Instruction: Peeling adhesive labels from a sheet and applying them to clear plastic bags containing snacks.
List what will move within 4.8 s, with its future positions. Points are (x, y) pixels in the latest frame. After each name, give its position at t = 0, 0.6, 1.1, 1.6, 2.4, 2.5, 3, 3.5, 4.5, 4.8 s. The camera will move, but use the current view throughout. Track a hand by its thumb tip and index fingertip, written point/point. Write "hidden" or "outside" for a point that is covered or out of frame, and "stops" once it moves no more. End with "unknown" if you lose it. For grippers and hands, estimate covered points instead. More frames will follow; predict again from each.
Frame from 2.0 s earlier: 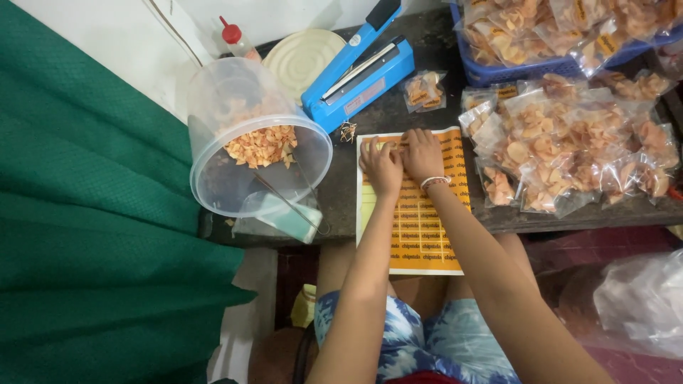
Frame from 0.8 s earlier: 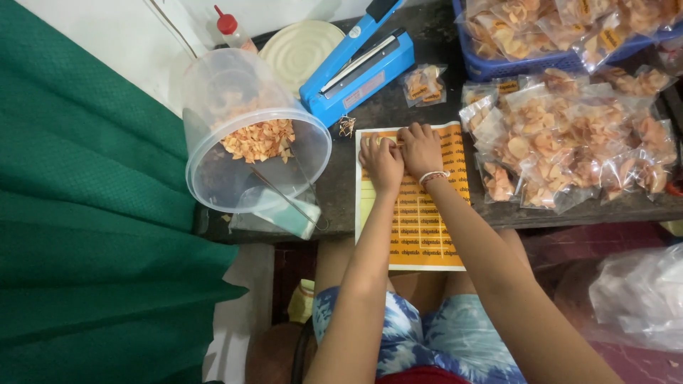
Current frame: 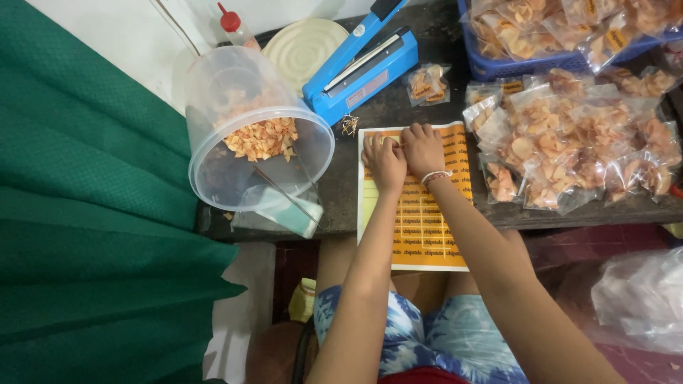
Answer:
small orange adhesive label: hidden hidden hidden hidden hidden hidden hidden hidden (403, 143) (415, 131)
left hand: (395, 150)/(395, 150) (398, 145)/(393, 126) (396, 149)/(392, 136) (393, 143)/(397, 144) (392, 146)/(397, 144) (392, 145)/(397, 144) (392, 146)/(397, 144) (392, 146)/(396, 144) (391, 145)/(395, 138) (393, 145)/(394, 137)
right hand: (404, 146)/(406, 144) (405, 141)/(408, 143) (404, 148)/(405, 129) (404, 141)/(404, 137) (403, 141)/(404, 141) (403, 140)/(404, 142) (403, 140)/(404, 141) (403, 140)/(404, 142) (408, 142)/(408, 141) (412, 138)/(413, 134)

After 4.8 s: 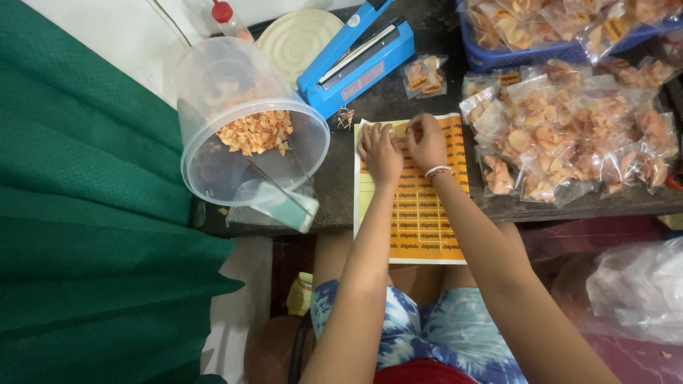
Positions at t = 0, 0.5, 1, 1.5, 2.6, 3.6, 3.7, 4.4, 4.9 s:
small orange adhesive label: (413, 124) (419, 115) (428, 113) (434, 108) (423, 114) (408, 116) (408, 115) (430, 94) hidden
left hand: (390, 138)/(392, 130) (392, 138)/(390, 121) (404, 138)/(405, 132) (402, 138)/(401, 130) (401, 138)/(400, 130) (403, 141)/(399, 126) (403, 140)/(398, 120) (408, 134)/(400, 113) (409, 138)/(403, 120)
right hand: (410, 131)/(411, 127) (425, 122)/(425, 114) (432, 124)/(441, 103) (433, 124)/(433, 106) (424, 125)/(424, 108) (409, 131)/(411, 108) (405, 135)/(412, 108) (438, 129)/(435, 98) (517, 109)/(555, 65)

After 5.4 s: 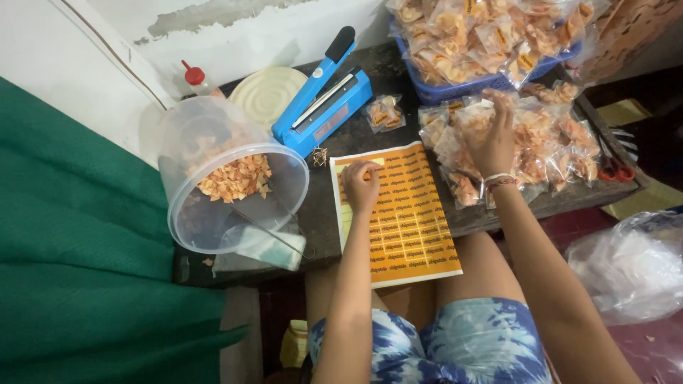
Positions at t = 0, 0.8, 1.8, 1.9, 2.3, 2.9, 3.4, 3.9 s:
small clear bag of chips: (476, 119) (381, 159) (371, 177) (370, 174) stops
left hand: (373, 169)/(381, 168) (362, 165)/(370, 161) (363, 170)/(368, 167) stops
right hand: (466, 132)/(494, 96) (384, 169)/(395, 147) (400, 155)/(399, 153) (396, 164)/(394, 162) (400, 163)/(397, 156) (401, 164)/(404, 150) (392, 162)/(395, 157) (394, 163)/(395, 158)

